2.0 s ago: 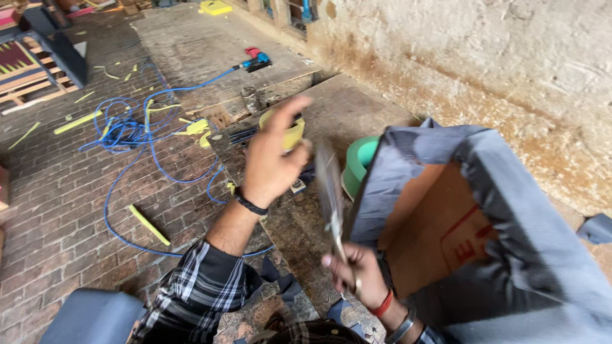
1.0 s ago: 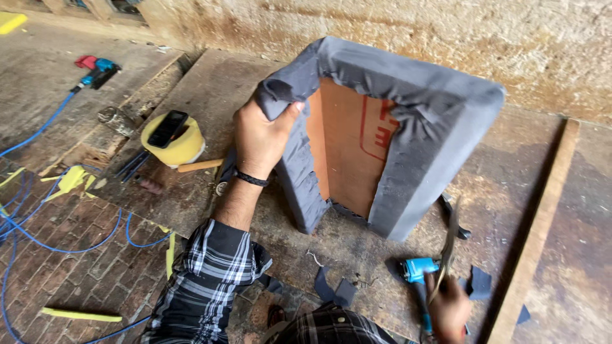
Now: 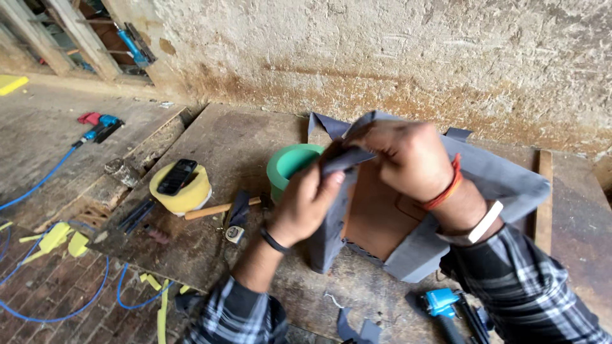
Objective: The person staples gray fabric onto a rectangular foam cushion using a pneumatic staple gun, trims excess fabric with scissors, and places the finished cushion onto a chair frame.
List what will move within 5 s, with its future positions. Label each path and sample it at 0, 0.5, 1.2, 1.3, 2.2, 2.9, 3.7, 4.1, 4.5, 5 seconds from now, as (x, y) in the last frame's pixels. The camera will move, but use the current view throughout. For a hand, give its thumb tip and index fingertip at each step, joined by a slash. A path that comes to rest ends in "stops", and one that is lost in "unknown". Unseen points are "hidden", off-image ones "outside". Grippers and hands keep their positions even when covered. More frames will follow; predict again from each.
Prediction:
gray upholstered cushion: (406, 201) (406, 195) (400, 179) (398, 178) (402, 193) (406, 197) (406, 188) (406, 190) (394, 192) (379, 248)
blue and black pneumatic staple gun: (447, 310) (447, 310) (447, 310) (447, 310) (439, 303) (396, 199) (384, 215) (407, 197) (439, 280) (467, 318)
left hand: (340, 175)/(340, 148) (342, 172)/(350, 146) (330, 152)/(324, 135) (331, 155)/(325, 140) (339, 180)/(340, 125) (332, 192)/(336, 131) (326, 191)/(333, 132) (333, 189)/(332, 134) (338, 217)/(302, 183) (351, 205)/(348, 173)
right hand: (376, 151)/(345, 140) (397, 187)/(396, 171) (343, 170)/(335, 193) (335, 173)/(325, 191) (427, 318)/(440, 311) (387, 221)/(381, 200) (375, 234)/(371, 208) (393, 217)/(388, 201) (421, 291)/(425, 288) (458, 337)/(475, 321)

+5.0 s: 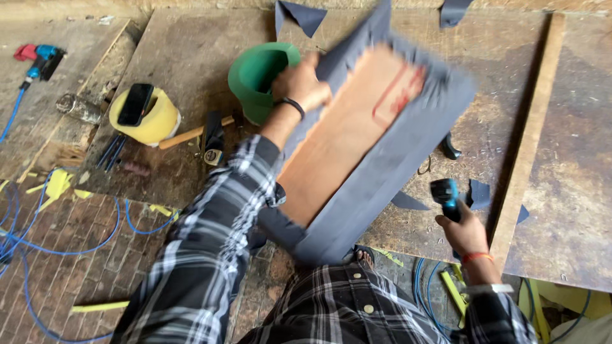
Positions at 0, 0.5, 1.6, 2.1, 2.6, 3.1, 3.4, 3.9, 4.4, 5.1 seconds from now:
gray upholstered cushion: (359, 143) (333, 180) (324, 213) (327, 200) (318, 197) (295, 209) (203, 255) (5, 336) outside outside
blue and black pneumatic staple gun: (447, 200) (436, 204) (419, 203) (419, 203) (419, 203) hidden hidden hidden hidden hidden
left hand: (323, 99)/(317, 61) (294, 172)/(290, 130) (207, 221)/(206, 222) (222, 214)/(227, 213) (220, 205)/(226, 205) (177, 249)/(190, 259) (85, 343)/(103, 333) outside outside outside
right hand: (438, 217)/(456, 202) (422, 223)/(437, 202) (448, 203)/(442, 203) (329, 203)/(354, 181) (328, 180)/(337, 162) (309, 160)/(311, 144) (243, 212)/(230, 202) (37, 317)/(35, 300) outside outside

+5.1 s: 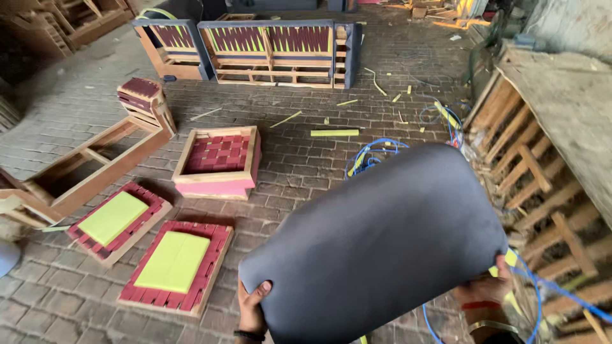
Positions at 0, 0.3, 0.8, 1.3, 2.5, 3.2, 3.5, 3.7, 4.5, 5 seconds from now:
gray upholstered cushion: (378, 244) (348, 182) (323, 99) (361, 54) outside (341, 30) (340, 34) (340, 33) (339, 37) (337, 29)
left hand: (267, 284)/(260, 262) (261, 194)/(255, 184) (269, 98)/(265, 93) (314, 52)/(312, 50) (351, 22)/(346, 30) (333, 46)/(330, 54) (333, 50)/(329, 55) (333, 49)/(330, 52) (333, 50)/(331, 55) (326, 41)/(329, 47)
right hand: (505, 256)/(480, 235) (456, 193)/(445, 189) (392, 107)/(394, 112) (419, 62)/(420, 66) outside (343, 24)/(345, 28) (341, 30)/(344, 33) (342, 31)/(344, 32) (340, 34)/(342, 39) (333, 36)/(329, 36)

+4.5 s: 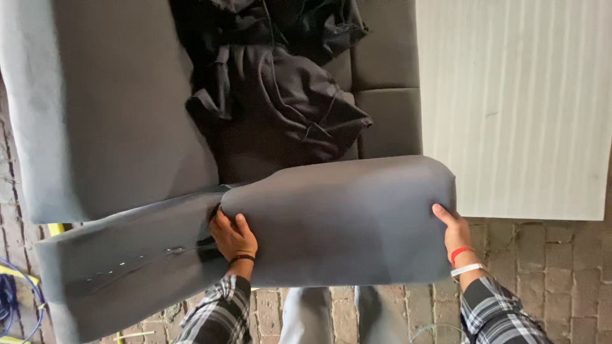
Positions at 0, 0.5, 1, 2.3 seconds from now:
gray upholstered cushion: (339, 223) (335, 221) (323, 225) (323, 225)
left hand: (241, 213)/(220, 208) (29, 238)/(24, 254) (39, 229)/(43, 230) outside/(309, 324)
right hand: (436, 204)/(437, 204) (338, 195)/(344, 173) (315, 216)/(321, 189) (401, 276)/(398, 264)

